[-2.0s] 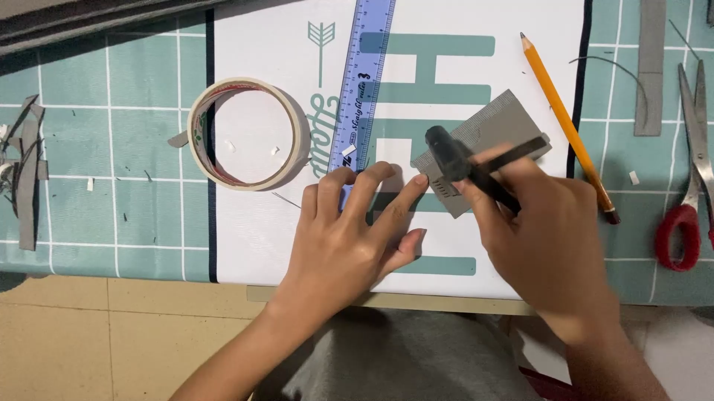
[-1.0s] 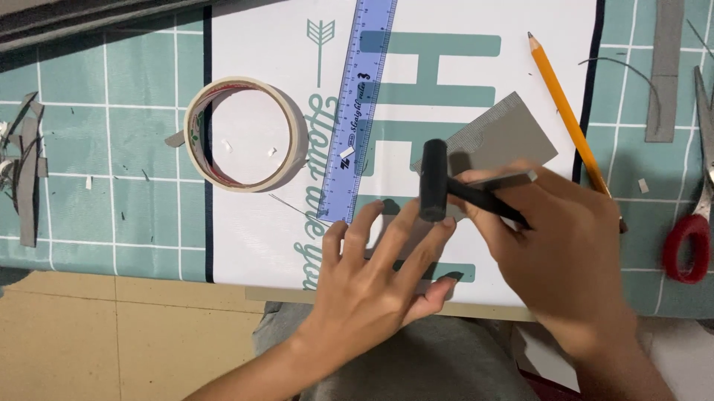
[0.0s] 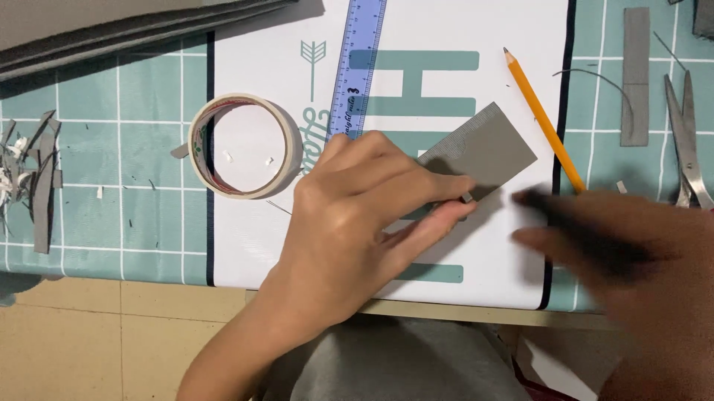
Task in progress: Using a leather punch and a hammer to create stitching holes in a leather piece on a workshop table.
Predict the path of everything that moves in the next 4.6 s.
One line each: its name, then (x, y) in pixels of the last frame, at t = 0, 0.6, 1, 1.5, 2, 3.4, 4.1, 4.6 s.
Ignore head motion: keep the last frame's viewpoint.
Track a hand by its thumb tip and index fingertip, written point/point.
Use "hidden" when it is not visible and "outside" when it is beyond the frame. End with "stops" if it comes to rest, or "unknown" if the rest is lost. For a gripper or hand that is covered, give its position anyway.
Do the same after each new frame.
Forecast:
small black hammer: (580, 231) (562, 214) (577, 207) (539, 208) (528, 209) (475, 209) (460, 186) (459, 185)
metal pronged leather punch: (462, 197) (459, 193) (455, 192) (453, 191) (449, 194) (441, 194) (475, 164) (477, 163)
left hand: (471, 205)/(465, 188) (427, 236)/(409, 212) (437, 254)/(419, 207) (434, 253)/(424, 213) (429, 250)/(424, 211) (423, 248)/(424, 209) stops
right hand: (523, 230)/(518, 212) (468, 191)/(485, 181) (488, 179)/(494, 172) (466, 184)/(479, 177) (460, 192)/(483, 178) (453, 185)/(470, 189) (454, 188)/(462, 202) (450, 184)/(460, 199)

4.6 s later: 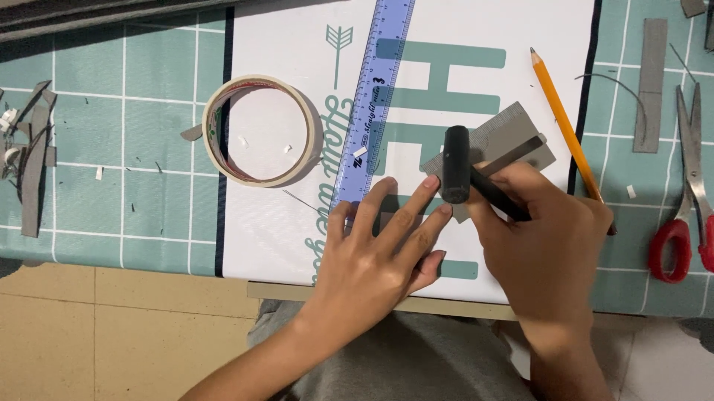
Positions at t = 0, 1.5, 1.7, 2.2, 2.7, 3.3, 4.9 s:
small black hammer: (480, 183) (480, 186) (478, 192) (460, 202) (501, 249) (615, 197) hidden
metal pronged leather punch: (500, 162) (510, 164) (510, 170) (483, 187) (496, 176) (476, 197) (481, 198)
left hand: (441, 242)/(443, 205) (439, 244)/(437, 197) (441, 244)/(437, 198) (409, 185)/(402, 169) (502, 187)/(499, 177) (472, 209)/(474, 190) (477, 211)/(482, 190)
right hand: (470, 182)/(481, 197) (482, 193)/(494, 191) (476, 195)/(493, 191) (460, 200)/(481, 204) (495, 253)/(502, 228) (641, 244)/(589, 226) outside/(676, 270)

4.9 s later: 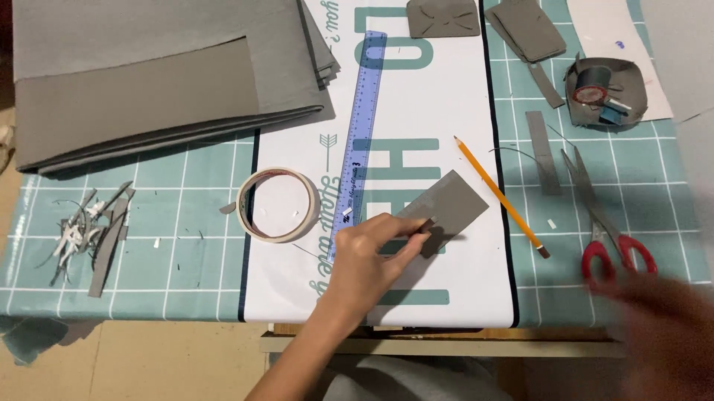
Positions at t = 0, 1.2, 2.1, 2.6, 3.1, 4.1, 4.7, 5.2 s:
small black hammer: hidden (564, 244) (495, 227) (481, 239) (496, 237) (570, 215) (422, 254) (421, 249)
left hand: (425, 237)/(424, 222) (422, 237)/(421, 223) (421, 237)/(420, 224) (421, 237)/(417, 226) (422, 237)/(421, 224) (421, 238)/(419, 227) (419, 234)/(416, 235) (417, 239)/(411, 235)
right hand: (624, 280)/(601, 278) (602, 293)/(578, 282) (585, 314)/(567, 313) (559, 341)/(540, 303) (546, 299)/(541, 315) (553, 274)/(535, 271) (422, 222)/(426, 210) (423, 227)/(420, 215)

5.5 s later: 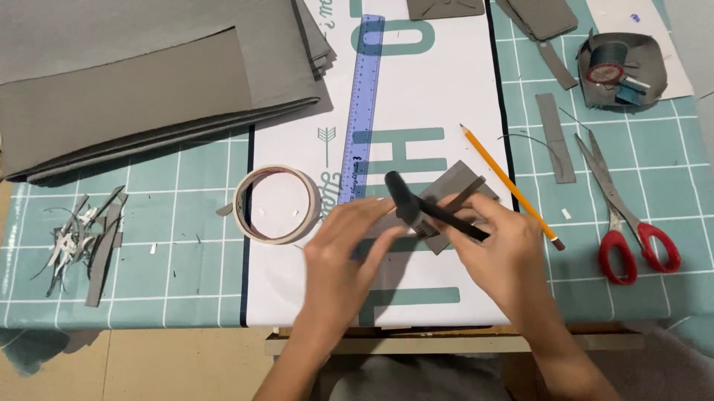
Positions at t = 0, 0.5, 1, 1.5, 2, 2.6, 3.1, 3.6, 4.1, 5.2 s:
small black hammer: (435, 212) (535, 128) (500, 139) (490, 149) (398, 218) (425, 192) (438, 193) (423, 210) (421, 212) (411, 215)
metal pronged leather punch: (452, 204) (481, 196) (472, 201) (485, 189) (434, 225) (448, 203) (463, 205) (456, 213) (453, 216) (449, 220)
grey rectangular leather piece: (451, 200) (439, 223) (432, 229) (445, 194) (439, 198) stops
left hand: (405, 232)/(397, 207) (452, 239)/(431, 176) (458, 244)/(438, 194) (436, 217)/(424, 181) (422, 270)/(412, 244) (433, 288)/(410, 243) (428, 282)/(412, 245) (421, 275)/(413, 240) (419, 275)/(413, 240) (411, 269)/(413, 241)
right hand: (432, 224)/(437, 208) (481, 190)/(479, 172) (471, 199)/(471, 181) (456, 212)/(479, 191) (421, 228)/(422, 223) (424, 218)/(429, 214) (436, 223)/(441, 213) (431, 231)/(443, 220) (427, 234)/(440, 221) (426, 238)/(436, 223)

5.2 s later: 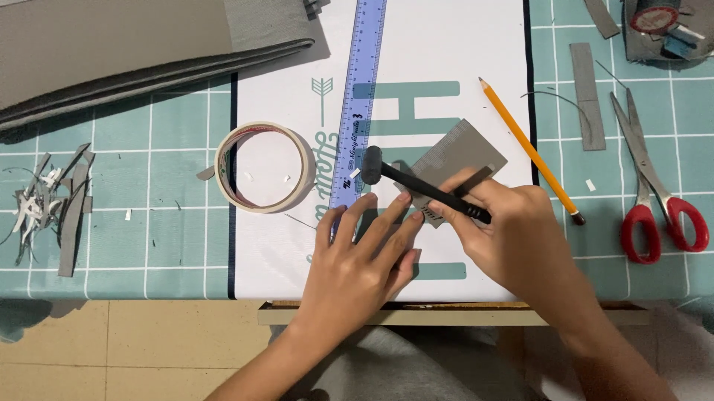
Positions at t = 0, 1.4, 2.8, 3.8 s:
small black hammer: (416, 185) (412, 194) (411, 186) (463, 229)
left hand: (414, 245)/(417, 214) (398, 265)/(387, 253) (445, 277)/(430, 227) (467, 202)/(456, 195)
right hand: (432, 210)/(444, 195) (432, 215)/(440, 202) (431, 209)/(438, 195) (457, 219)/(458, 231)

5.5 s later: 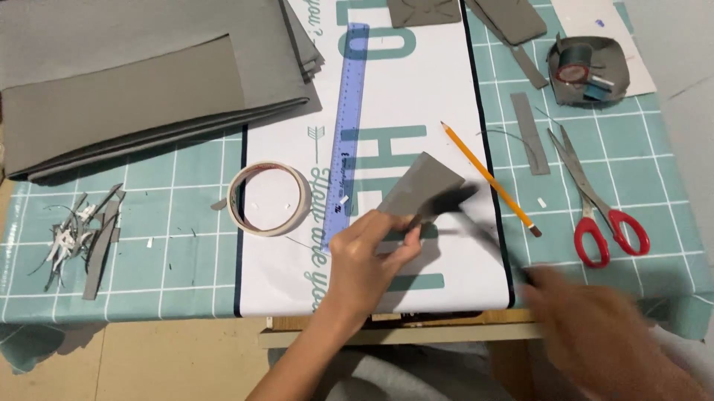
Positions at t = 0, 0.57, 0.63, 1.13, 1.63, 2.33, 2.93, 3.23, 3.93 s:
small black hammer: (477, 231) (590, 197) (682, 197) (486, 238) (486, 236) (687, 186) (516, 226) (481, 241) (432, 208)
metal pronged leather punch: (414, 224) (418, 226) (415, 224) (417, 227) (415, 223) (418, 226) (415, 229) (414, 224) (400, 231)
right hand: (526, 312)/(524, 300) (598, 314)/(597, 330) (591, 312)/(597, 328) (565, 323)/(553, 297) (546, 307)/(550, 307) (583, 336)/(565, 311) (558, 330)/(564, 323) (533, 309)/(550, 309) (412, 234)/(420, 197)

